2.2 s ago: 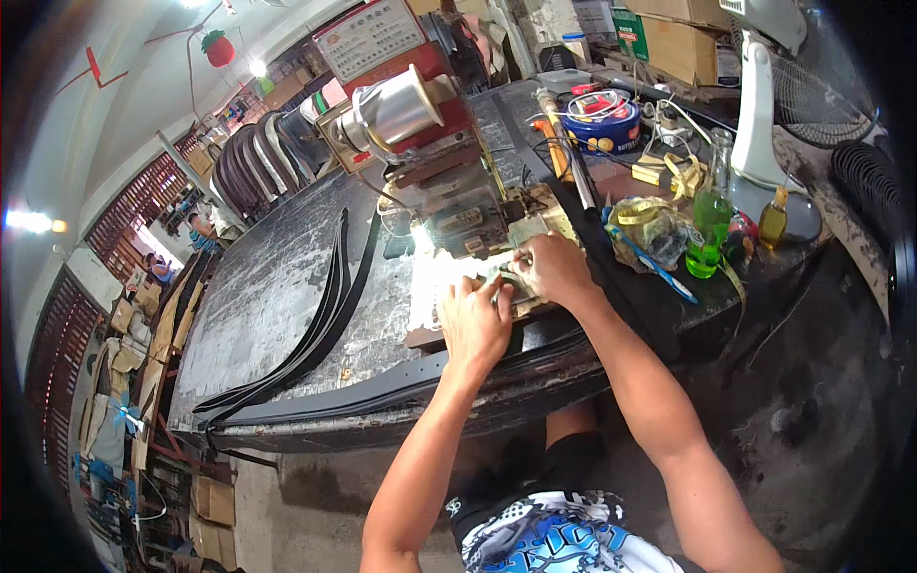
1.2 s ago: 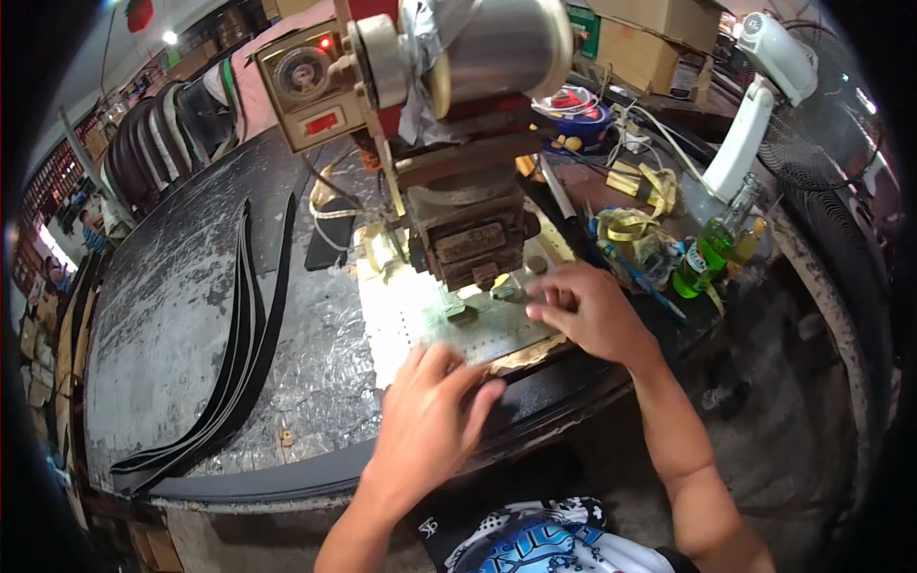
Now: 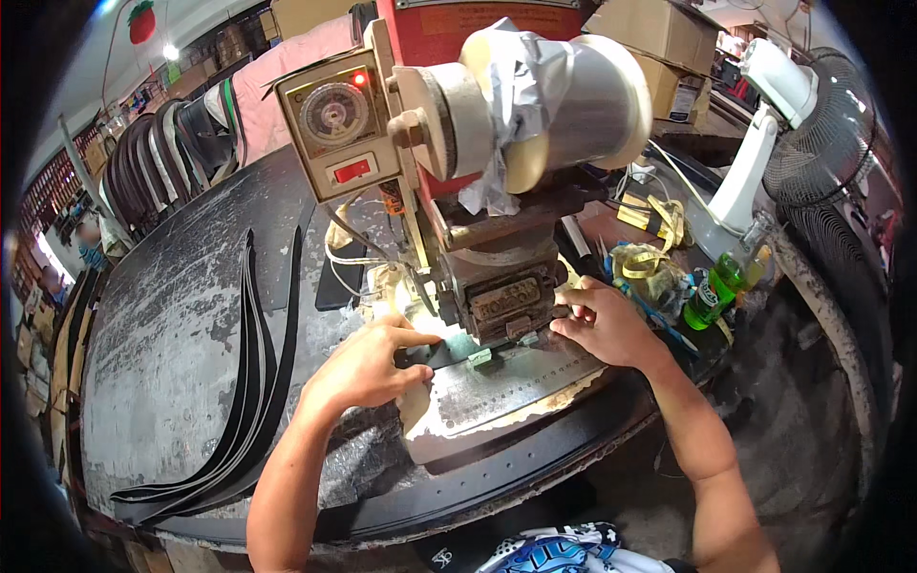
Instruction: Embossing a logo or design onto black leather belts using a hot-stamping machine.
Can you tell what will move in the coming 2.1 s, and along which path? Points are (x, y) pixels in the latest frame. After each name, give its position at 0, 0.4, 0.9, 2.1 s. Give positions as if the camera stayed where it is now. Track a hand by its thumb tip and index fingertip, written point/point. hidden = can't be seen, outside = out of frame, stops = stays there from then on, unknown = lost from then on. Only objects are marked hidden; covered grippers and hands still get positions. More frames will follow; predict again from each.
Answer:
black leather belt: (423, 354) (434, 361) (447, 356) (449, 354)

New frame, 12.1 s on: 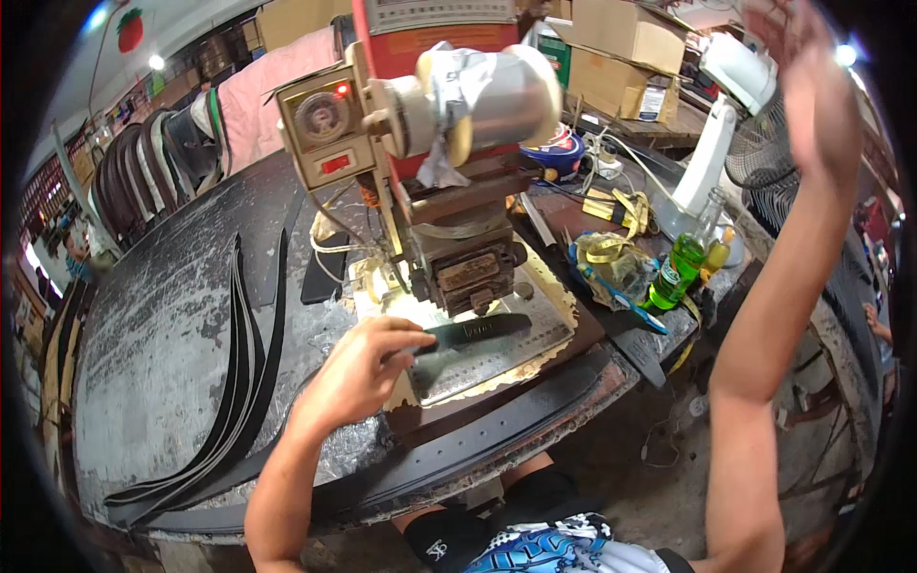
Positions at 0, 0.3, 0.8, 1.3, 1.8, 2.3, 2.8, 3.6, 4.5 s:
black leather belt: (441, 338) (445, 397) (449, 418) (455, 422) (459, 423) (461, 424) (463, 423) (292, 418) (236, 387)
black leather belt: (408, 463) (408, 463) (408, 463) (408, 463) (408, 463) (408, 463) (408, 463) (408, 463) (499, 415)
left hand: (406, 368)/(430, 346) (419, 427)/(439, 390) unknown

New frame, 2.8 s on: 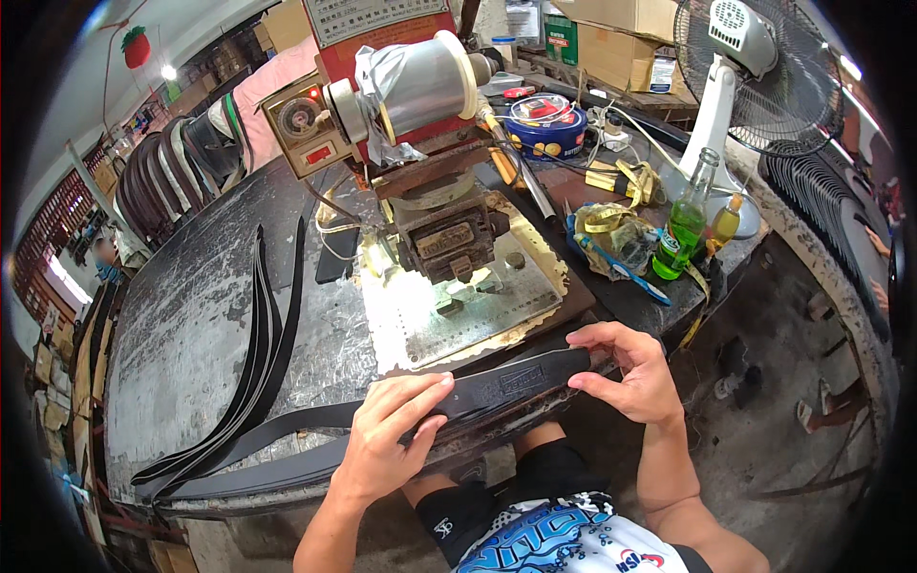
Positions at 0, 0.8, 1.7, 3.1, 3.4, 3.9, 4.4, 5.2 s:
black leather belt: (466, 393) (303, 384) (259, 361) stops
black leather belt: (382, 426) (382, 426) (490, 382) (415, 302) (417, 302) (425, 302) (453, 303) (376, 370)
left hand: (439, 421)/(448, 381) (319, 391)/(281, 328) (471, 415)/(467, 383) (414, 322)/(411, 296) (417, 323)/(416, 295) (423, 321)/(423, 293) (431, 322)/(433, 301) (428, 327)/(430, 313)
right hand: (570, 382)/(569, 338) (568, 385)/(571, 334) (590, 363)/(583, 334) (587, 351)/(576, 309) (556, 322)/(555, 293) (515, 283)/(525, 268) (551, 286)/(548, 276) (584, 293)/(581, 281)

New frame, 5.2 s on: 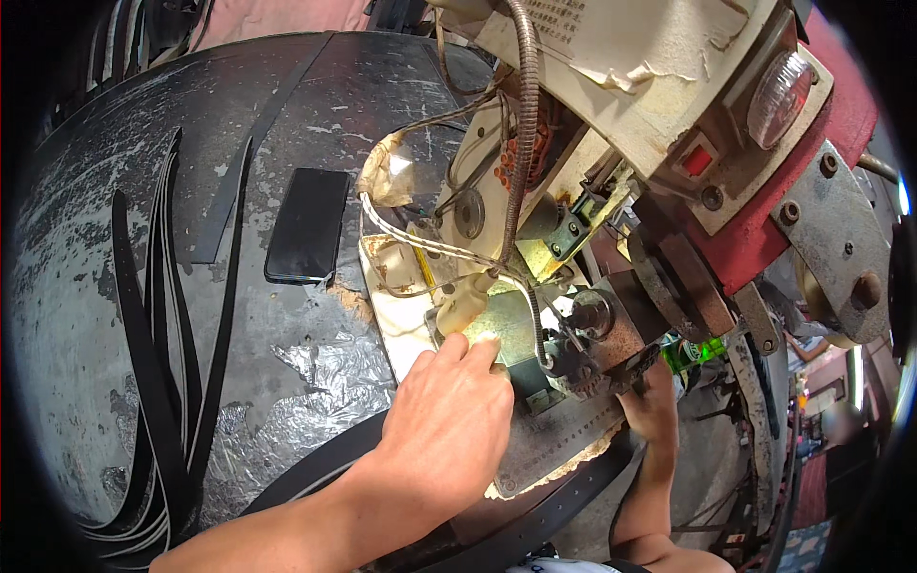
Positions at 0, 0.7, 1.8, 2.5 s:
black leather belt: (358, 441) (360, 447) (360, 448) (498, 385)
left hand: (487, 415)/(486, 392) (488, 419)/(490, 390) (488, 416)/(491, 394) (469, 411)/(479, 372)
right hand: (618, 379)/(620, 367) (526, 485)/(537, 421) (523, 485)/(539, 423) (527, 473)/(541, 424)

